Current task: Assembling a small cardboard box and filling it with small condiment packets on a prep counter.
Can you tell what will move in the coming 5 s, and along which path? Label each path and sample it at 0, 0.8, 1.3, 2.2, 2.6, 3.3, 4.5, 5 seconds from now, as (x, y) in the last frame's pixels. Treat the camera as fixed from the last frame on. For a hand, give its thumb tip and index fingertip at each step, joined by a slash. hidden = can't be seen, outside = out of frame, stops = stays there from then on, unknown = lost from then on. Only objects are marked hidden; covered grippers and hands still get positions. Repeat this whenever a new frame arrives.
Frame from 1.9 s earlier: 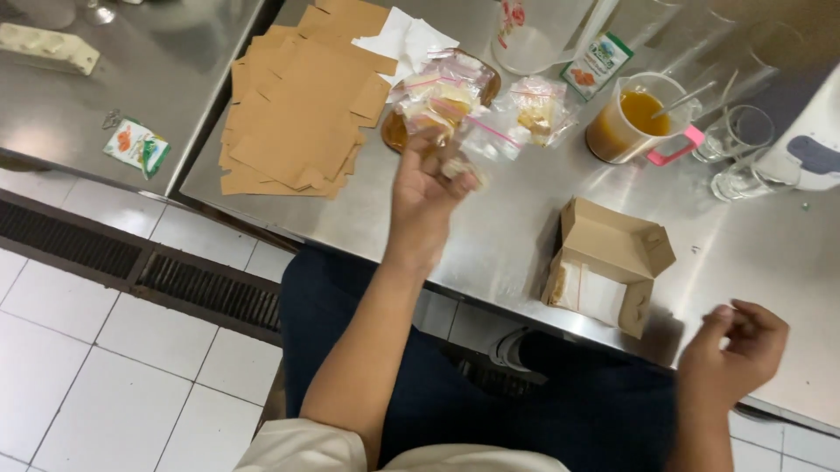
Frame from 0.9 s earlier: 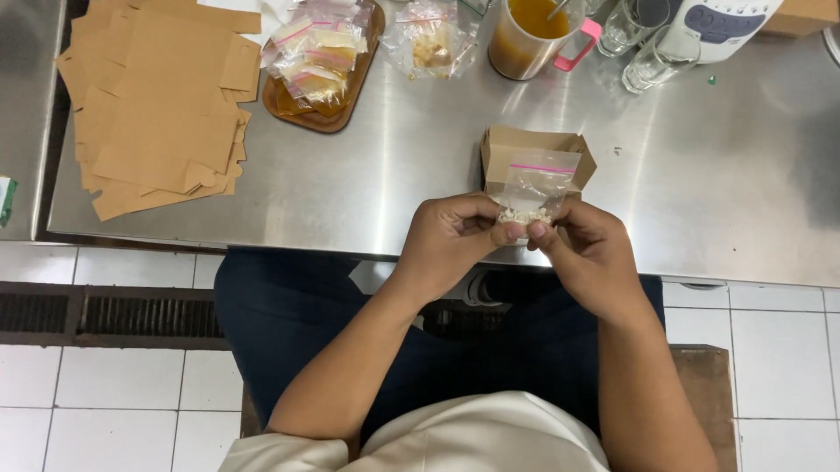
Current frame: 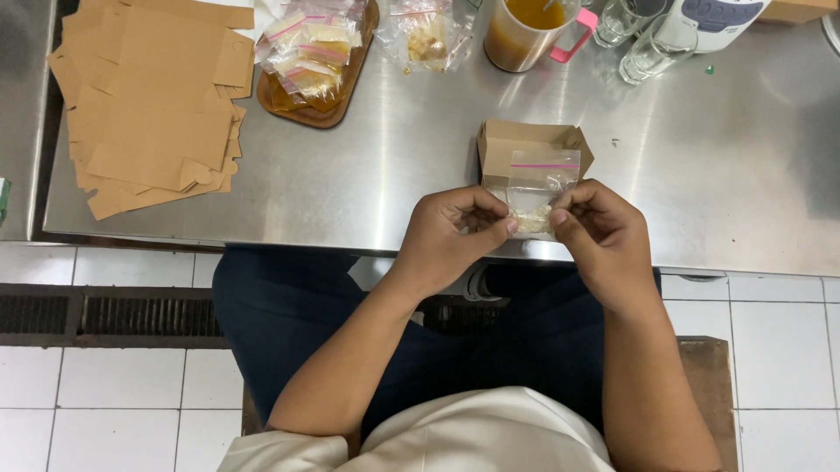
small zip bag of pale condiment: (539, 191) (536, 197) (542, 202) (605, 199) (555, 209) (518, 207) (509, 217) (506, 215)
left hand: (511, 223)/(514, 217) (526, 214)/(528, 217) (539, 226)/(529, 223) (529, 248)/(522, 204) (504, 261)/(503, 219) (508, 245)/(503, 209) (514, 251)/(523, 204) (468, 196)/(441, 130)
right hand: (553, 211)/(551, 215) (546, 222)/(548, 171) (526, 238)/(552, 179) (592, 203)/(611, 162) (546, 211)/(554, 175) (522, 212)/(528, 176) (537, 215)/(536, 208) (610, 192)/(597, 183)

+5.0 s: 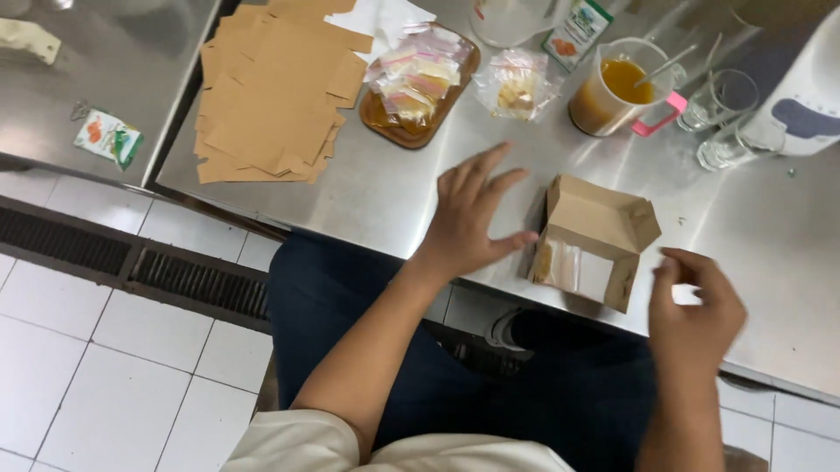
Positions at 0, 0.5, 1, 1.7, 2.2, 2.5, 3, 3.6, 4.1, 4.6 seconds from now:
small clear zip bag with pink seal: hidden hidden hidden hidden (399, 99) (392, 102) (385, 133) (373, 133) (459, 169) (616, 271)
left hand: (537, 236)/(525, 173) (406, 118)/(389, 98) (411, 124)/(403, 111) (455, 125)/(432, 98) (395, 103)/(388, 93) (380, 113)/(378, 95) (368, 144)/(373, 128) (369, 139)/(368, 140) (456, 162)/(453, 159) (610, 269)/(593, 266)
right hand: (673, 265)/(662, 254) (708, 268)/(712, 258) (706, 268)/(715, 259) (699, 269)/(708, 260) (702, 269)/(709, 259) (702, 270)/(710, 259) (702, 268)/(708, 259) (701, 268)/(707, 259) (691, 286)/(691, 277) (605, 291)/(623, 266)

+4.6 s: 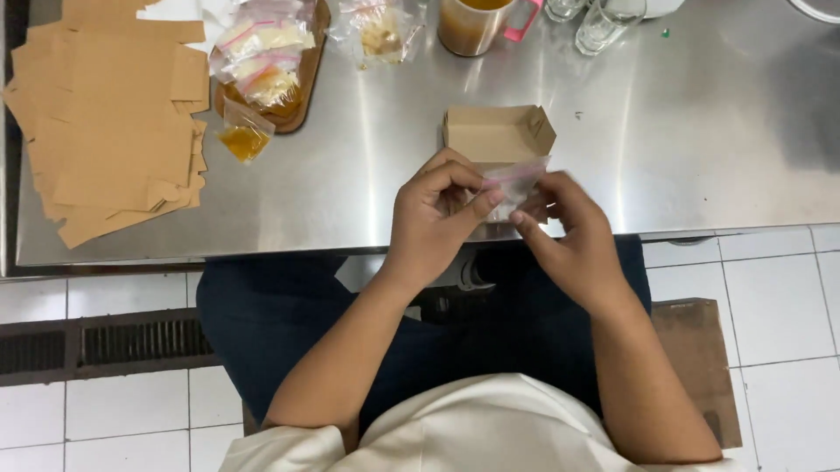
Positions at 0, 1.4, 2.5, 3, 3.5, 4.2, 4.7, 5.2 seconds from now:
brown cardboard box with hinged lid: (496, 160) (496, 165) (497, 166) (498, 165) (499, 164) (507, 164) (518, 159) (508, 177)
small clear zip bag with pink seal: (509, 190) (536, 187) (499, 196) (492, 202) (502, 201) stops
left hand: (503, 191)/(488, 193) (505, 242)/(487, 196) (503, 229)/(490, 193) (505, 228)/(495, 192) (445, 172)/(430, 142) (461, 140)/(455, 135) (462, 160)/(456, 118) (449, 154)/(449, 155)
right hand: (514, 212)/(522, 182) (538, 192)/(543, 169) (525, 197)/(521, 185) (512, 200)/(507, 198) (590, 165)/(581, 158) (554, 155)/(558, 148) (559, 168)/(568, 158) (548, 185)/(554, 174)

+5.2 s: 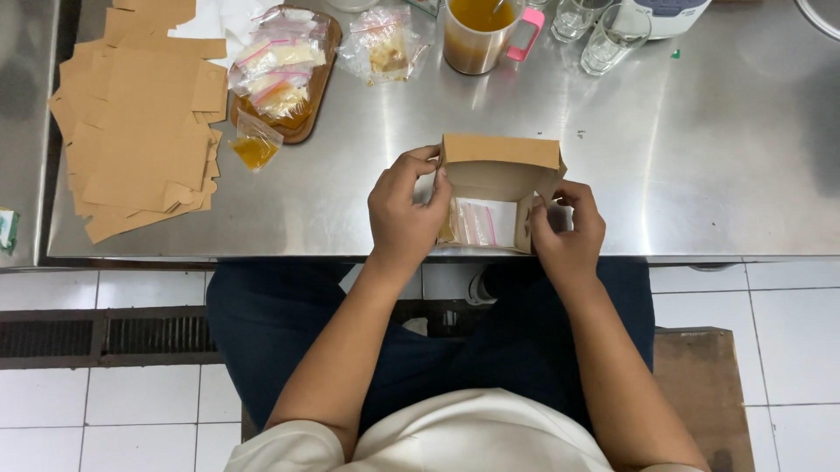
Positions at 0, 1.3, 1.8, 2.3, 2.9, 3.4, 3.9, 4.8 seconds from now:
brown cardboard box with hinged lid: (496, 193) (500, 204) (506, 191) (514, 188) (507, 176) (511, 166) (509, 165) (514, 178)
left hand: (439, 169)/(438, 170) (478, 251)/(491, 205) (492, 242)/(499, 177) (490, 242)/(509, 184) (473, 215)/(503, 189) (488, 201)/(503, 171) (487, 201)/(502, 173) (479, 216)/(474, 145)
right hand: (543, 203)/(548, 192) (540, 211)/(538, 209) (479, 246)/(489, 236) (488, 239)/(487, 240) (545, 208)/(553, 176) (545, 197)/(546, 195) (560, 208)/(581, 178) (520, 221)/(544, 188)

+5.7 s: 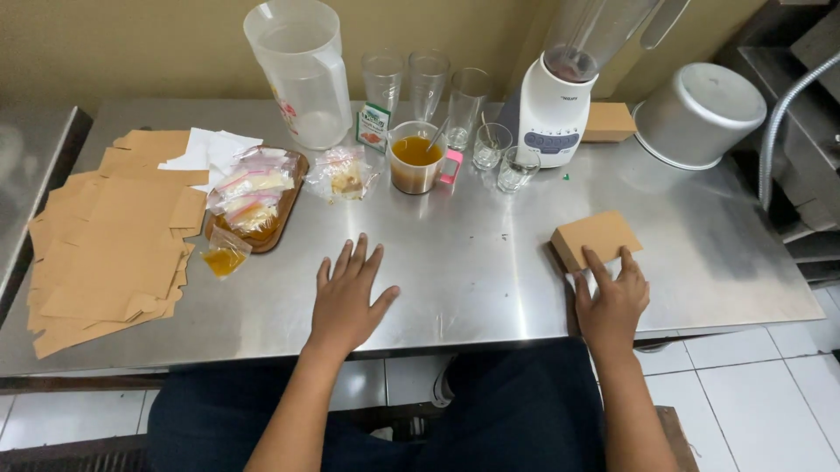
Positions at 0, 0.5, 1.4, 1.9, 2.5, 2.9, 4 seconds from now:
brown cardboard box with hinged lid: (596, 241) (619, 161) (616, 146) (607, 156) stops
small zip bag of orange sauce: (224, 254) (224, 254) (224, 254) (224, 254) (224, 254) (224, 254) (289, 205)
left hand: (399, 287)/(379, 250) (398, 279)/(377, 245) (398, 275)/(377, 244) (373, 260)/(339, 232) (366, 300)/(335, 264) (249, 291)/(212, 257) (261, 203)/(268, 205)
right hand: (579, 275)/(585, 251) (600, 195)/(605, 165) (595, 182)/(614, 155) (580, 214)/(603, 198) (515, 280)/(536, 253) (516, 286)/(528, 266) (520, 281)/(531, 260)

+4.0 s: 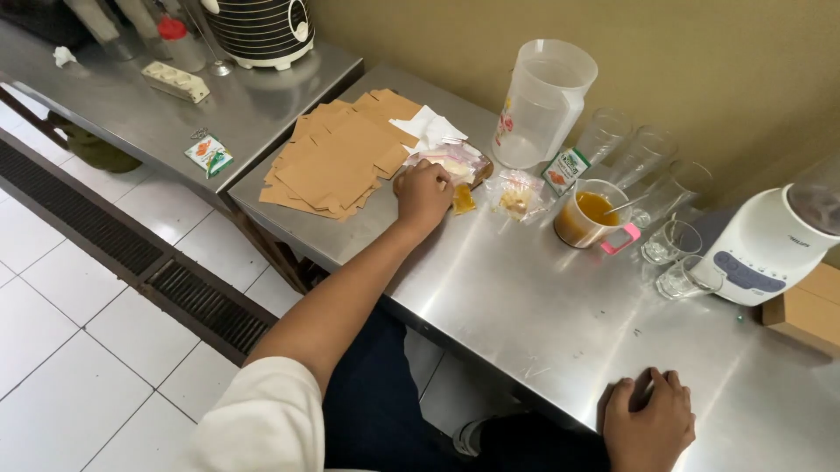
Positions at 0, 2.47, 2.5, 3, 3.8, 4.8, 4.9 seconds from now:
flat brown cardboard box blank: (341, 160) (341, 160) (341, 160) (340, 155) (337, 135) (510, 322) (517, 336)
left hand: (445, 183)/(449, 188) (335, 207)/(352, 168) (333, 211)/(355, 165) (354, 204)/(366, 184) (306, 163)/(318, 121) (466, 295)/(478, 277) (467, 301)/(471, 284)

